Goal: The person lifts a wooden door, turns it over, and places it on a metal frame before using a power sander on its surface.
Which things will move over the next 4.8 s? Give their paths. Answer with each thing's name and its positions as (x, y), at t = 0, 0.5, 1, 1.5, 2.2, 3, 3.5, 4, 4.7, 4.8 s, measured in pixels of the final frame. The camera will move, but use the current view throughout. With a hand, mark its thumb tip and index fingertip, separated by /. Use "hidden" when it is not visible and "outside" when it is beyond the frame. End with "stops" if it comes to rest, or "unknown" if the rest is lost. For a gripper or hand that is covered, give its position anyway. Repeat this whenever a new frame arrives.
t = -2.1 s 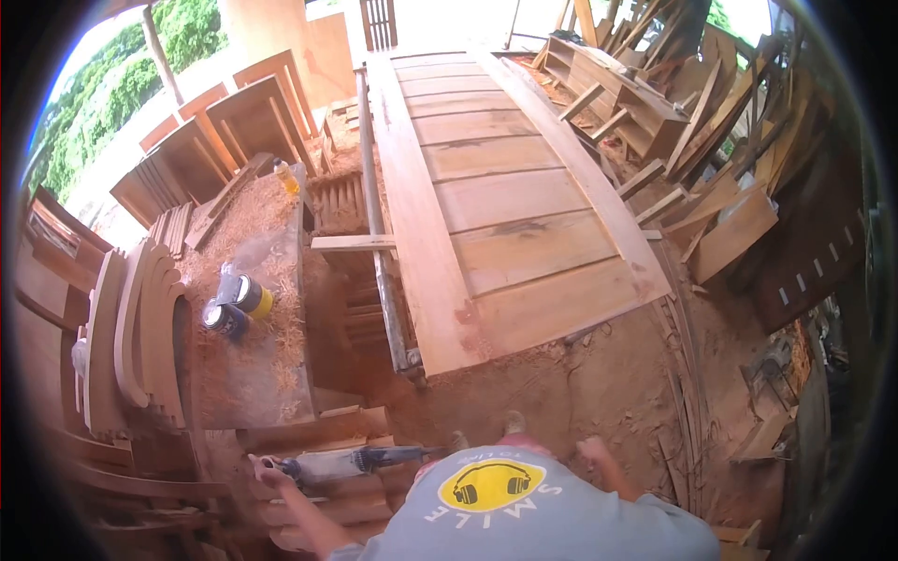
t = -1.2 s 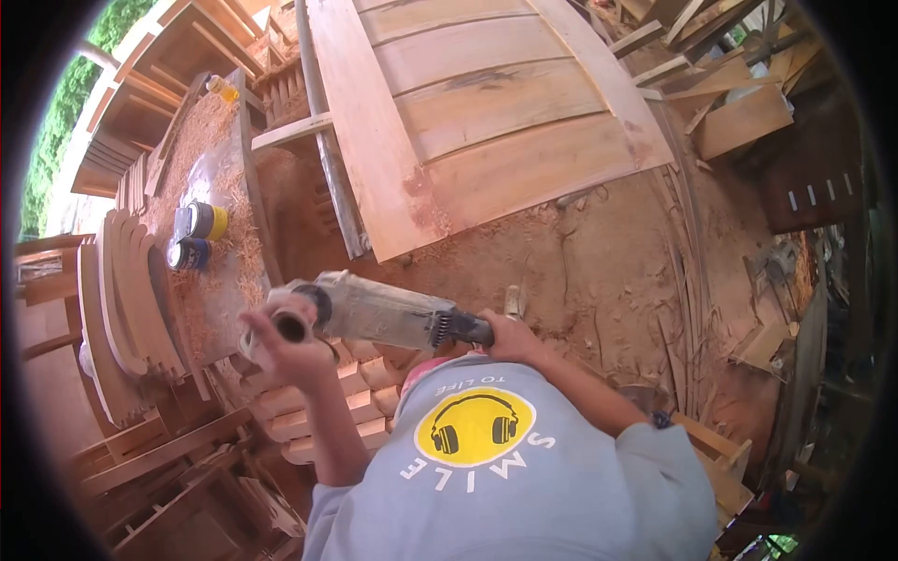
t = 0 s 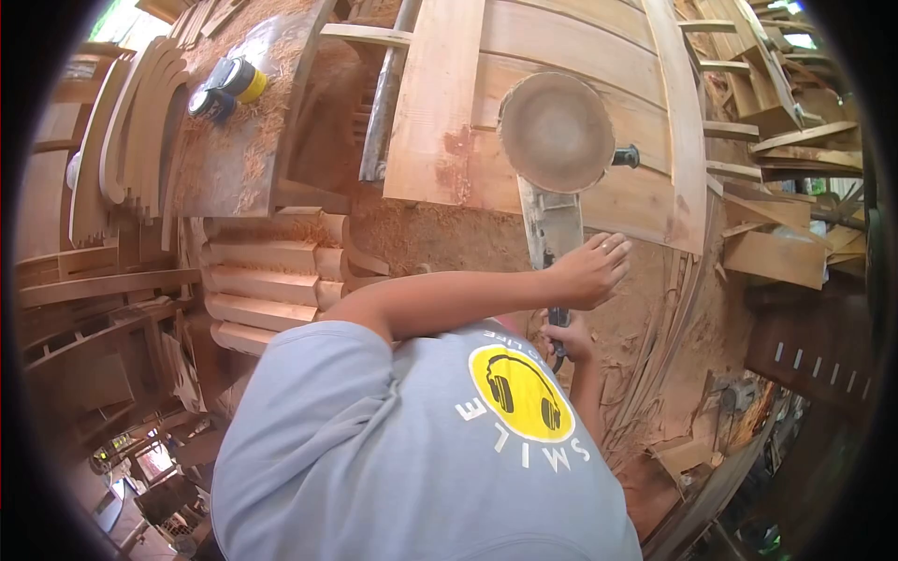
left hand: (613, 290)/(629, 258) (530, 204)/(540, 165) (531, 180)/(518, 135) (527, 173)/(520, 147) (520, 180)/(519, 144) (523, 185)/(524, 148) (584, 203)/(589, 157) (545, 206)/(569, 176) (538, 202)/(543, 171) (540, 203)/(543, 171)

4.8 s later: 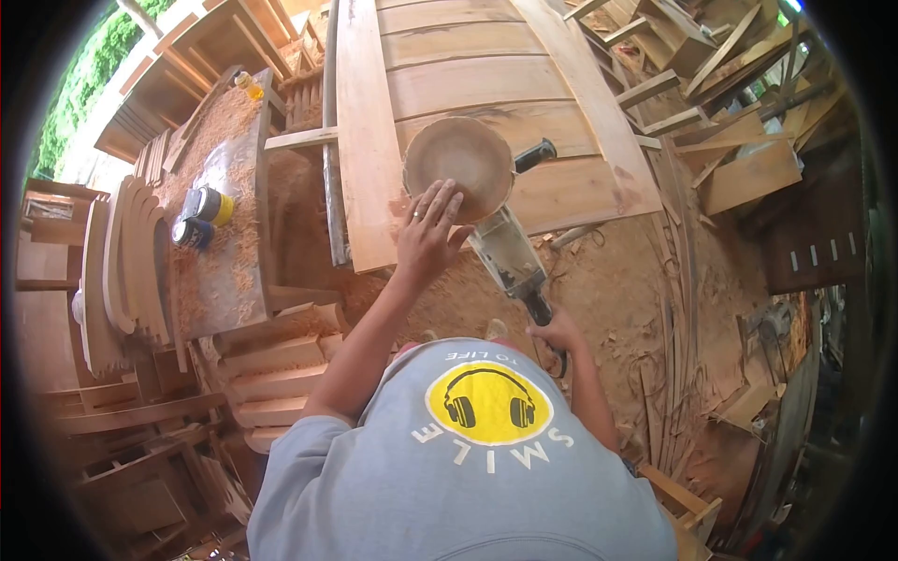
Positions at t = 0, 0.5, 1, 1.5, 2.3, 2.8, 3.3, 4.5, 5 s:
left hand: (469, 226)/(459, 198) (421, 200)/(403, 181) (425, 194)/(414, 162) (438, 203)/(419, 177) (445, 206)/(420, 169) (429, 185)/(416, 194) (467, 212)/(468, 227) (453, 202)/(459, 213) (454, 214)/(458, 223)
right hand: (529, 331)/(536, 317) (529, 331)/(539, 318) (529, 331)/(539, 319) (530, 331)/(539, 318) (531, 330)/(538, 317) (536, 255)/(545, 246) (492, 206)/(490, 198) (504, 216)/(497, 195) (507, 221)/(502, 201)

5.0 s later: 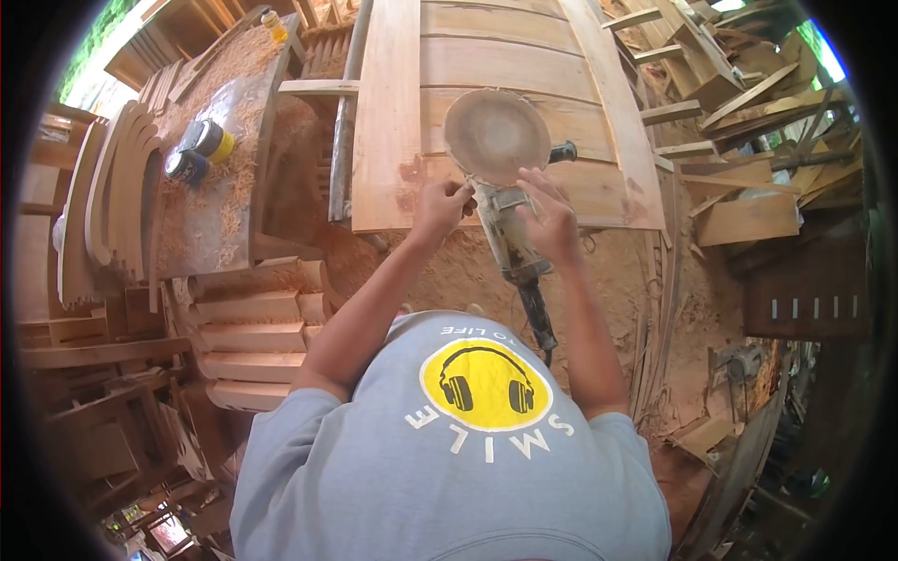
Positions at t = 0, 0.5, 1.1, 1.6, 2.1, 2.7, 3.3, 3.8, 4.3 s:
large grey power disc sander: (508, 217) (507, 202) (491, 215) (477, 226) (448, 240) (396, 263) (466, 162) (502, 75) (568, 65)
left hand: (471, 188)/(473, 198) (540, 237)/(528, 229) (569, 205)/(557, 190) (552, 155)/(543, 121) (424, 231)/(417, 201) (343, 291)/(335, 290) (420, 155)/(406, 161) (450, 67)/(443, 69) (509, 44)/(508, 42)
right hand: (527, 206)/(526, 184) (535, 324)/(532, 319) (504, 334)/(512, 316) (490, 338)/(504, 332) (472, 344)/(478, 336) (463, 337)/(475, 319) (514, 223)/(523, 241) (541, 99)/(552, 105) (587, 92)/(607, 83)

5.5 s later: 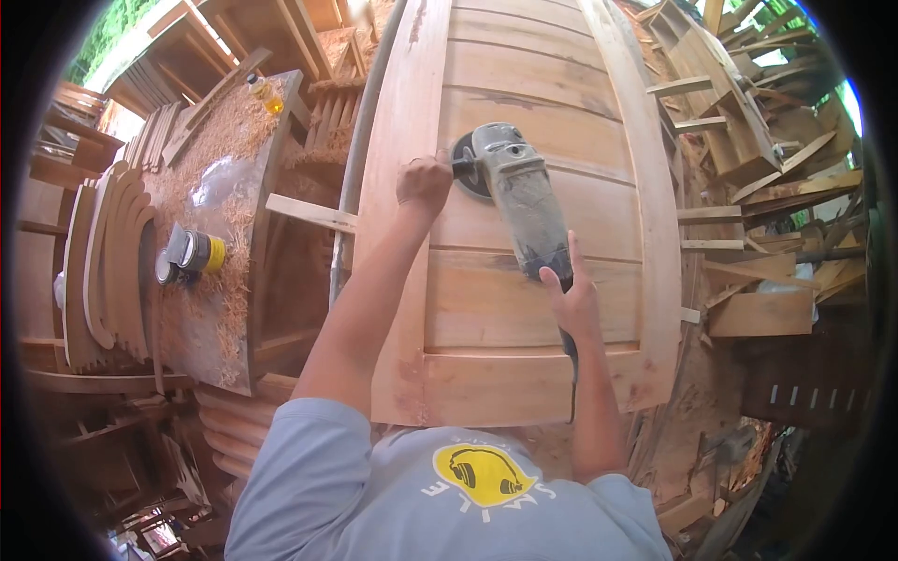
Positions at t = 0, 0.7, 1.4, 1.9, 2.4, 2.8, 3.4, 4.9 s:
large grey power disc sander: (522, 199) (532, 193) (638, 224) (597, 218) (519, 214) (574, 224) (634, 247) (632, 271)
left hand: (437, 166)/(436, 167) (439, 165)/(438, 162) (570, 176)/(567, 175) (519, 176)/(516, 176) (428, 191)/(425, 190) (494, 186)/(493, 185) (575, 197)/(573, 197) (562, 225)/(562, 221)
right hand: (545, 270)/(579, 233) (554, 263)/(584, 226) (651, 286)/(672, 263) (612, 288)/(640, 257) (545, 291)/(578, 247) (591, 299)/(623, 263) (637, 318)/(665, 293) (649, 344)/(664, 316)

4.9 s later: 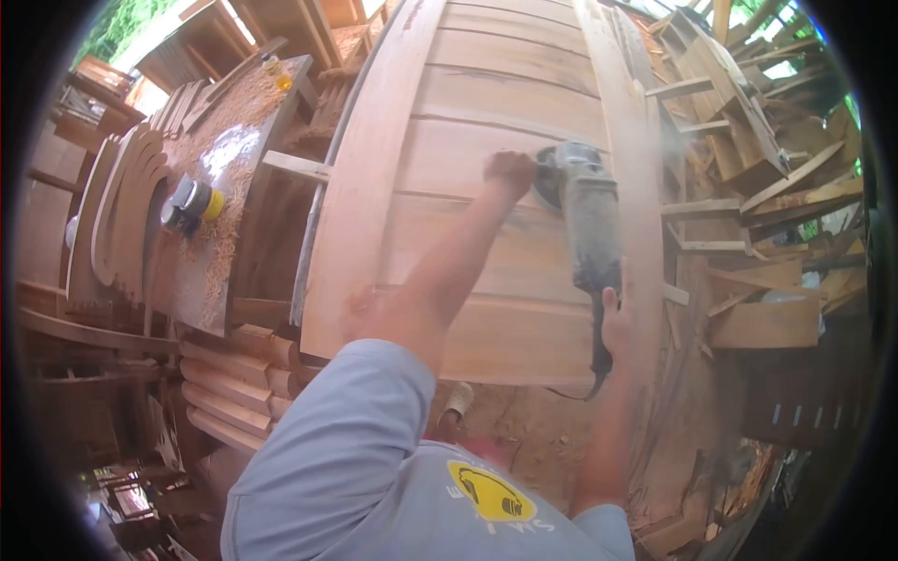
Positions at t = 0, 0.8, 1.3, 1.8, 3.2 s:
large grey power disc sander: (589, 213) (494, 201) (539, 222) (607, 260) (558, 260)
left hand: (520, 173)/(521, 171) (413, 179)/(414, 176) (457, 189)/(457, 185) (538, 207)/(539, 205) (482, 214)/(481, 214)
right hand: (609, 289)/(627, 259) (528, 273)/(545, 237) (568, 297)/(588, 261) (618, 338)/(637, 311) (577, 342)/(598, 310)

